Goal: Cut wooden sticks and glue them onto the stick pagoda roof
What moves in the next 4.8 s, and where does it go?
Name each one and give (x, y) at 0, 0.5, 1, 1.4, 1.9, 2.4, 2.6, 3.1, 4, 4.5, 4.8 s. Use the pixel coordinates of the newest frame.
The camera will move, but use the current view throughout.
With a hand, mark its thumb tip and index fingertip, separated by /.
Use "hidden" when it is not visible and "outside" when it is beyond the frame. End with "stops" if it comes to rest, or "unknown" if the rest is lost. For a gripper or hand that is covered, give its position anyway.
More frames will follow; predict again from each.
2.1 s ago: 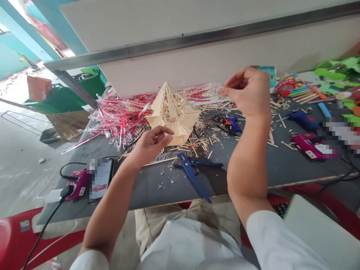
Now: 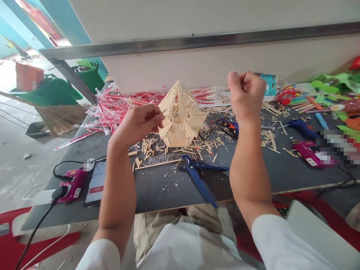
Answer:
short wooden stick: (163, 113) (168, 116) (178, 112) (180, 112) (181, 115) (191, 118) (193, 117) (186, 121) stops
left hand: (164, 118)/(164, 121) (170, 120)/(169, 125) (178, 118)/(175, 127) (180, 123)/(182, 108) (182, 121)/(182, 107) (193, 126)/(193, 131) (194, 124)/(196, 129) (187, 130)/(185, 139) (185, 129)/(184, 137) (186, 130)/(184, 138) (191, 131)/(187, 138)
right hand: (227, 73)/(223, 83) (213, 81)/(210, 93) (176, 113)/(180, 112) (179, 110)/(181, 113) (179, 111)/(182, 113) (191, 110)/(192, 111) (191, 109)/(193, 115) (184, 118)/(191, 112) (180, 118)/(192, 114) stops

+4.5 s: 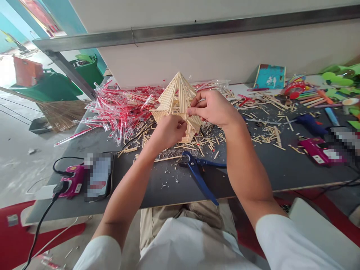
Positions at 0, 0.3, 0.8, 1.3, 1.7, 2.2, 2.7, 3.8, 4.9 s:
short wooden stick: (187, 116) (188, 117) (191, 111) (191, 111) (190, 111) (190, 111) (190, 111) (190, 113) (182, 107)
left hand: (187, 126)/(185, 134) (192, 127)/(188, 135) (192, 118)/(194, 124) (189, 118)/(193, 122) (192, 116)/(193, 120) (190, 114)/(192, 119) (189, 113)/(190, 119) (192, 119)/(189, 128) (177, 107)/(180, 110)
right hand: (182, 112)/(193, 108) (183, 112)/(194, 110) (190, 105)/(194, 109) (189, 105)/(194, 110) (189, 106)/(193, 110) (189, 105)/(192, 110) (188, 105)/(193, 110) (188, 108)/(194, 108) (180, 112)/(194, 107)

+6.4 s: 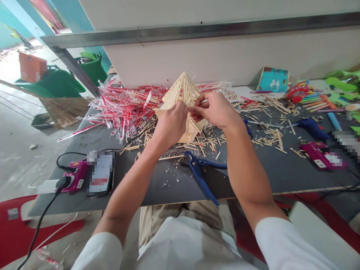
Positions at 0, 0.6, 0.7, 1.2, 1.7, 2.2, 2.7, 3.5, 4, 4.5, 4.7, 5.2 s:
short wooden stick: (188, 107) (188, 107) (189, 106) (188, 106) (188, 102) (188, 105) (201, 112) (194, 111) stops
left hand: (187, 110)/(186, 116) (187, 108)/(187, 115) (187, 108)/(187, 115) (187, 108)/(186, 115) (187, 108)/(186, 114) (186, 108)/(185, 116) (196, 118)/(196, 126) (194, 114)/(200, 121) (193, 114)/(197, 121) (193, 114)/(196, 118) stops
right hand: (183, 107)/(196, 108) (182, 107)/(197, 107) (183, 107)/(197, 107) (183, 108)/(197, 108) (184, 106)/(196, 108) (186, 105)/(196, 110) (195, 98)/(201, 104) (192, 109)/(197, 107) stops

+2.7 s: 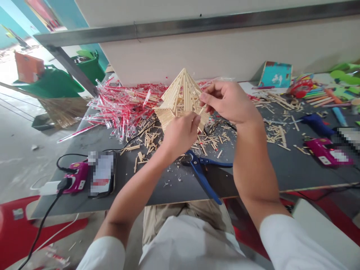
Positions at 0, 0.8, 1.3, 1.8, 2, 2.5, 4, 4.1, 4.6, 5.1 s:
short wooden stick: (202, 110) (195, 109) stops
left hand: (197, 117)/(198, 125) (195, 112)/(201, 119) (194, 112)/(198, 119) (194, 112)/(197, 117) stops
right hand: (196, 96)/(202, 102) (193, 107)/(198, 105) (190, 107)/(198, 108) (190, 107)/(198, 108) (190, 107)/(199, 107) (191, 107)/(198, 110) (192, 106)/(198, 109) stops

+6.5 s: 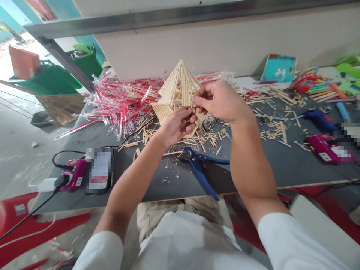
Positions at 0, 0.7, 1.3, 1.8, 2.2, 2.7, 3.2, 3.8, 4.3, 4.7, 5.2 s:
short wooden stick: (192, 103) (191, 102) (192, 102) (191, 103) (191, 103) (191, 104) (185, 135) (179, 144) (180, 142) stops
left hand: (194, 109)/(195, 113) (193, 108)/(194, 111) (193, 109)/(194, 111) (192, 108)/(193, 112) (192, 108)/(194, 112) (191, 108)/(193, 111) (185, 137)/(183, 144) (179, 145)/(178, 150) stops
right hand: (188, 101)/(195, 104) (188, 101)/(196, 103) (187, 99)/(196, 104) (187, 101)/(195, 103) (188, 102)/(196, 103) (189, 101)/(195, 104) (201, 118)/(203, 119) (180, 145)/(181, 143) stops

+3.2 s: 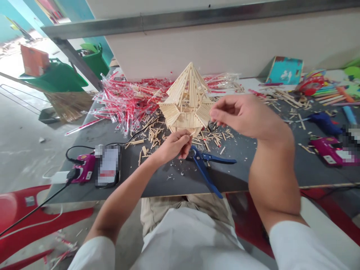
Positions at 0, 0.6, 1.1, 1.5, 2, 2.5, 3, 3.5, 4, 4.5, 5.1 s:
short wooden stick: (191, 134) (185, 143) (185, 141) (185, 139) (184, 139) (184, 141) (184, 137) (184, 139) (182, 139) (186, 143) (186, 142)
left hand: (191, 136)/(189, 143) (184, 144)/(183, 149) (184, 145)/(185, 147) (184, 144)/(184, 147) (184, 144)/(183, 148) (183, 145)/(182, 149) (184, 140)/(182, 145) (186, 141)/(184, 139) (181, 137)/(179, 138) (186, 142)/(186, 141) (184, 145)/(183, 150)
right hand: (208, 119)/(210, 119) (185, 144)/(186, 142) (184, 143)/(187, 142) (184, 143)/(186, 143) (185, 141)/(185, 142) (186, 143)/(185, 144) (186, 142)/(188, 141) (187, 141)/(189, 139) (185, 145)/(189, 145) (187, 144)/(185, 140) (189, 145)/(190, 142)

